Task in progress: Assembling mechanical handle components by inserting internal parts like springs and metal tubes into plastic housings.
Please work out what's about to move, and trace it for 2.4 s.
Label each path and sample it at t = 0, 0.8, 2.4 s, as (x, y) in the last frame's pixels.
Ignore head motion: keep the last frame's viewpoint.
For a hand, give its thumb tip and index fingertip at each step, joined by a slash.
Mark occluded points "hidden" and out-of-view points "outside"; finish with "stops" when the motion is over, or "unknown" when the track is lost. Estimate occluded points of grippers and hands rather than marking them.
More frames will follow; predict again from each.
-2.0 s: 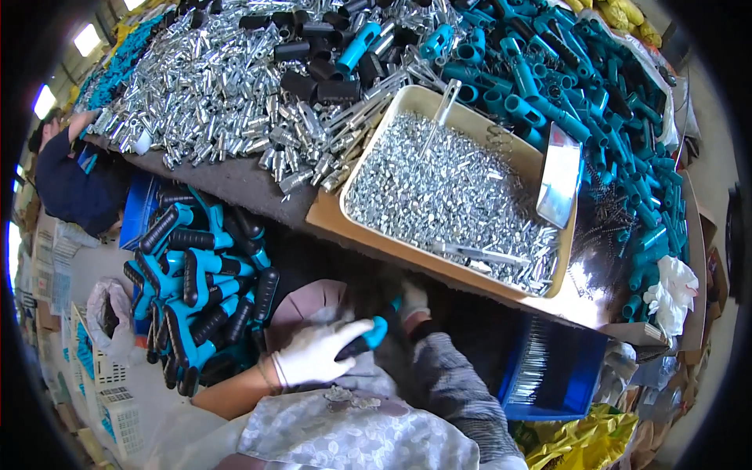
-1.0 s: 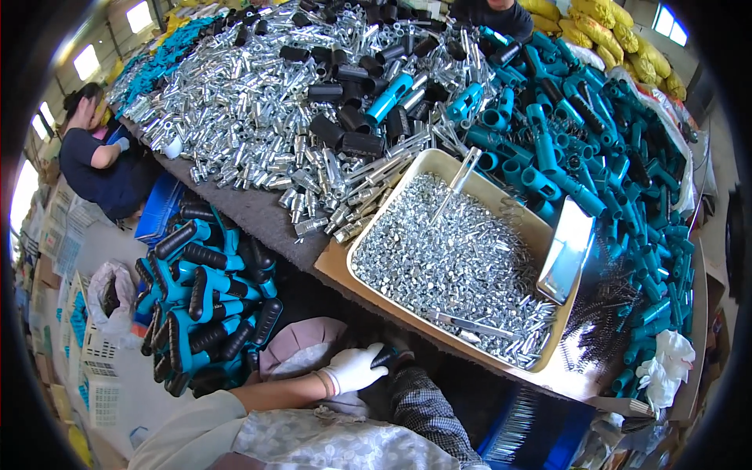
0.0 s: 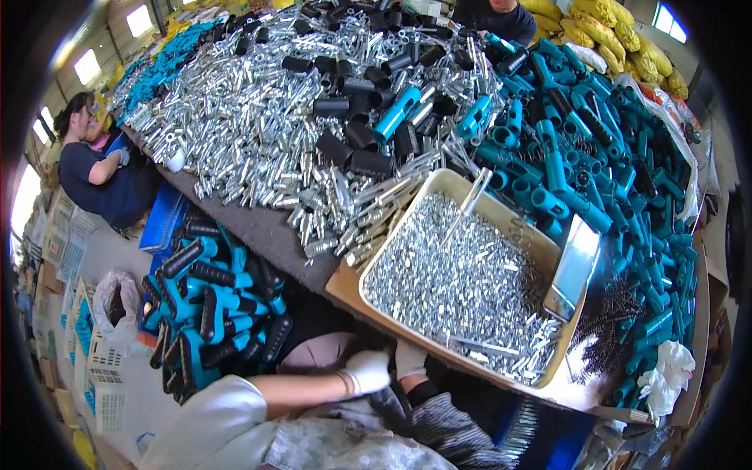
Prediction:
teal handle with black grip: hidden (379, 353) (231, 413)
left hand: (390, 370)/(388, 357) (362, 376)/(365, 342) (215, 368)/(191, 347)
right hand: (396, 336)/(400, 323) (448, 340)/(443, 333) (415, 354)/(410, 346)

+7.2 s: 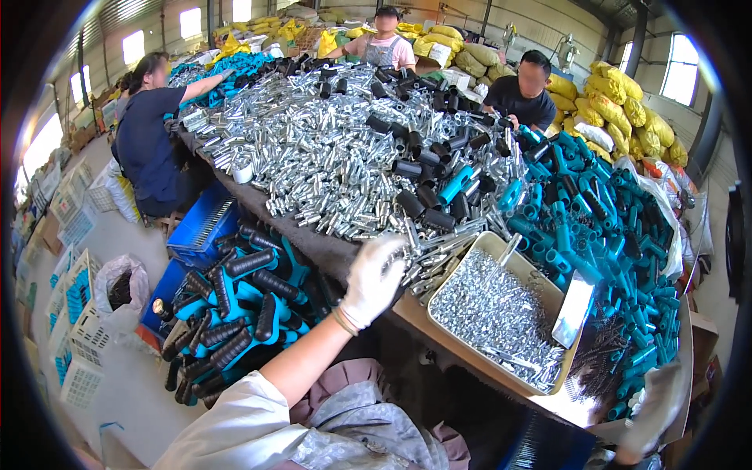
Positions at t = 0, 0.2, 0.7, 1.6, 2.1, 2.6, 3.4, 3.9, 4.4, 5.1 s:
slotted metal tube: hidden hidden (346, 155) (412, 141) (461, 234) (423, 420) (408, 395) (429, 376) (442, 404) (418, 426)
metal plunger pin: hidden hidden hidden hidden (449, 177) (417, 366) hidden hidden hidden hidden
black coil spring: hidden hidden hidden hidden hidden hidden hidden (467, 408) (464, 430) (440, 437)
left hand: (396, 261)/(397, 242) (366, 184)/(359, 170) (353, 151)/(356, 151) (401, 146)/(397, 143) (445, 218)/(446, 221) (421, 390)/(430, 369) (419, 414)/(421, 391) (405, 359)/(406, 330) (435, 386)/(433, 368) (411, 433)/(421, 421)
right hand: (664, 375)/(671, 359) (495, 415)/(491, 404) (425, 380)/(423, 367) (418, 367)/(416, 349) (441, 352)/(442, 326) (414, 421)/(414, 406) (512, 342)/(533, 333) (486, 418)/(482, 406) (471, 427)/(454, 420) (516, 446)/(513, 445)

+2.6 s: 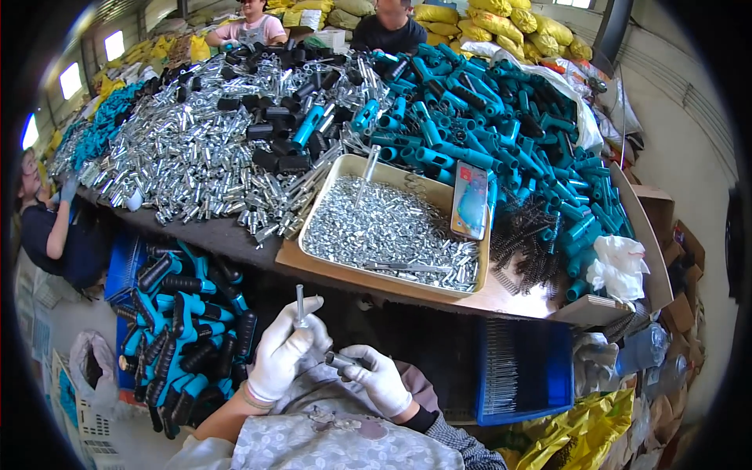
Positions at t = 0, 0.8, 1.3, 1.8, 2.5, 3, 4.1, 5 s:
slotted metal tube: (344, 362) (308, 340) (314, 314) (352, 339) (347, 371) (348, 367) (334, 367) (344, 356)
black coil spring: hidden hidden (383, 335) (389, 359) (378, 374) (373, 366) (362, 363) (371, 345)
left hand: (309, 330)/(319, 308) (328, 356)/(318, 331) (277, 304)/(278, 277) (328, 322)/(328, 306) (344, 380)/(348, 364) (338, 376)/(345, 363) (329, 376)/(333, 361) (341, 373)/(343, 349)
right hand: (343, 367)/(340, 352) (405, 252)/(426, 236) (407, 339)/(398, 327) (396, 353)/(379, 352) (478, 358)/(476, 358) (493, 393)/(493, 393) (490, 413)/(494, 409) (457, 353)/(458, 345)

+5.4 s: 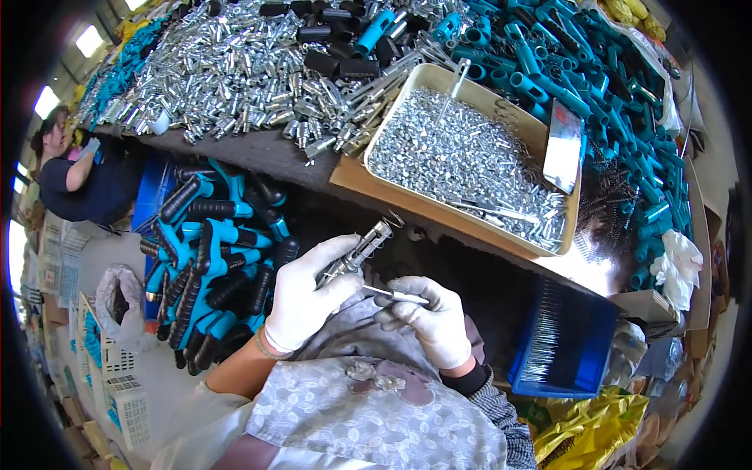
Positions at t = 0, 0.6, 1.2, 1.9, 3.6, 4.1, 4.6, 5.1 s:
slotted metal tube: (356, 253) (357, 278) (363, 315) (378, 319) (384, 305) (392, 307) (390, 304) (377, 309)
black coil spring: (392, 221) (403, 258) (414, 312) (424, 320) (423, 299) (435, 299) (430, 295) (420, 302)
thin metal rod: (394, 295) (416, 291) (439, 310) (438, 320) hidden hidden hidden hidden
left hand: (354, 283)/(353, 246) (356, 303)/(355, 267) (363, 327)/(367, 303) (378, 338)/(385, 313) (378, 321)/(382, 300) (391, 324)/(392, 301) (386, 319)/(390, 300) (379, 323)/(383, 302)
right hand: (396, 306)/(388, 287) (441, 298)/(438, 293) (438, 317)/(439, 302) (416, 329)/(430, 310) (645, 223)/(645, 223) (648, 212)/(651, 206) (682, 198)/(687, 190) (621, 132)/(618, 124)

